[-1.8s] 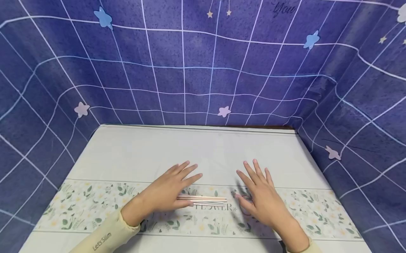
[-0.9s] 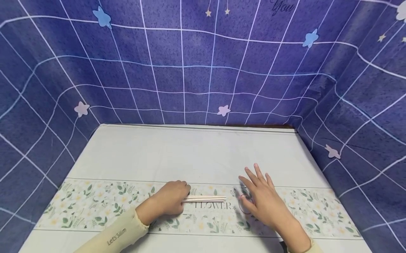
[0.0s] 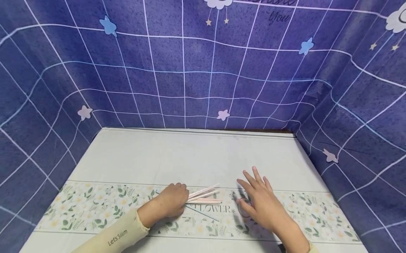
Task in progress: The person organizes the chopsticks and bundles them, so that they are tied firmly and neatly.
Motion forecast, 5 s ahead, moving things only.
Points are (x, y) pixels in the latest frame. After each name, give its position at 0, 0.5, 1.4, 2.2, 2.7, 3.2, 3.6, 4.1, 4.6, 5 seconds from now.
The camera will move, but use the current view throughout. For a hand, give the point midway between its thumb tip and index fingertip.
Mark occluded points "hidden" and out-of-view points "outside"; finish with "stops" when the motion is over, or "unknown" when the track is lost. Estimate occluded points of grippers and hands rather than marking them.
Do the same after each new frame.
bundle of pale chopsticks: (190, 200) (194, 193) (196, 192) (200, 191) (198, 190) (199, 191) (203, 192) (204, 194) (202, 190) (200, 190)
left hand: (180, 201) (185, 195) (190, 196) (191, 194) (192, 195) (187, 193) (193, 197) (195, 196) (191, 191) (188, 192)
right hand: (233, 190) (227, 188) (225, 200) (225, 197) (218, 193) (222, 178) (237, 171) (233, 174) (232, 177) (238, 194)

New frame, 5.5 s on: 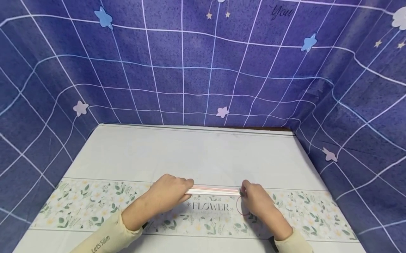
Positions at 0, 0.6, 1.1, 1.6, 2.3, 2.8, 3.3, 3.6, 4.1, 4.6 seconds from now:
bundle of pale chopsticks: (197, 189) (194, 186) (193, 182) (192, 177) (192, 177) (196, 180) (196, 181) (199, 188) (193, 179) (191, 178)
red rubber band: (243, 205) (229, 193) (225, 187) (225, 183) (226, 182) (230, 180) (231, 184) (232, 192) (227, 182) (226, 182)
left hand: (184, 192) (182, 190) (184, 185) (182, 181) (182, 181) (184, 183) (184, 185) (186, 189) (183, 182) (182, 182)
right hand: (238, 194) (233, 185) (229, 191) (226, 197) (219, 191) (228, 185) (230, 184) (222, 193) (225, 203) (222, 193)

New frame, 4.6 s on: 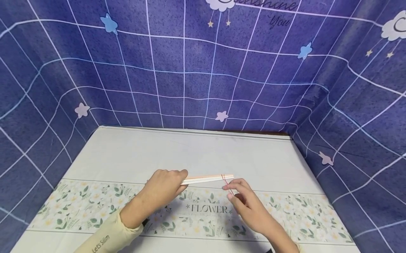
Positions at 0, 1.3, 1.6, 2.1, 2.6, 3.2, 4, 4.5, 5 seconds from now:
bundle of pale chopsticks: (191, 180) (190, 181) (190, 181) (191, 183) (191, 184) (193, 182) (195, 187) (195, 192) (193, 190)
red rubber band: (226, 183) (227, 181) (228, 182) (228, 183) (228, 183) (229, 184) (232, 189) (230, 198) (229, 196)
left hand: (181, 184) (181, 184) (181, 184) (181, 185) (181, 185) (182, 185) (184, 191) (185, 195) (182, 191)
right hand: (221, 194) (226, 190) (226, 191) (225, 193) (222, 192) (226, 188) (227, 189) (222, 191) (218, 201)

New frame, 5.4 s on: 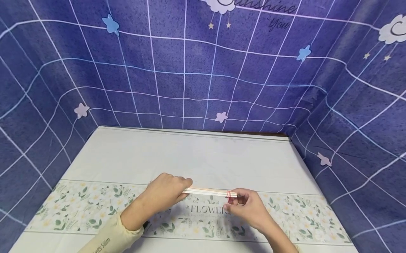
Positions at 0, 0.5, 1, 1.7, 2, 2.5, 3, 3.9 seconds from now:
bundle of pale chopsticks: (193, 191) (189, 183) (190, 184) (189, 184) (188, 182) (190, 184) (190, 183) (194, 194)
red rubber band: (229, 195) (224, 185) (225, 186) (225, 184) (225, 182) (226, 185) (228, 184) (230, 201)
left hand: (182, 192) (179, 186) (180, 187) (179, 187) (178, 185) (180, 186) (181, 187) (182, 197)
right hand: (221, 204) (218, 200) (220, 205) (226, 203) (230, 196) (219, 197) (222, 192) (222, 196)

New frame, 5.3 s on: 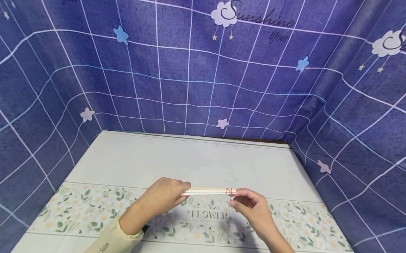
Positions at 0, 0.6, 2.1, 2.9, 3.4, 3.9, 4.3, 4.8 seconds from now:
bundle of pale chopsticks: (193, 191) (193, 193) (197, 192) (199, 193) stops
red rubber band: (230, 193) (230, 194) (230, 193) (228, 194) (227, 196) stops
left hand: (181, 195) (182, 196) (185, 195) (188, 195) (189, 196) (192, 198) stops
right hand: (227, 199) (227, 195) (226, 196) (225, 195) (222, 199) (216, 200) (213, 199) (220, 200)

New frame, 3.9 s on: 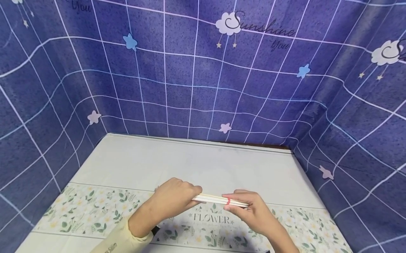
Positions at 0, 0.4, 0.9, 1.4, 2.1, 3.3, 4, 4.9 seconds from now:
red rubber band: (228, 201) (228, 203) (227, 201) (225, 205) (217, 200) (212, 199) (214, 204) (208, 202)
right hand: (219, 203) (216, 202) (223, 202) (216, 205) (214, 202) (209, 200) (200, 200) (202, 202)

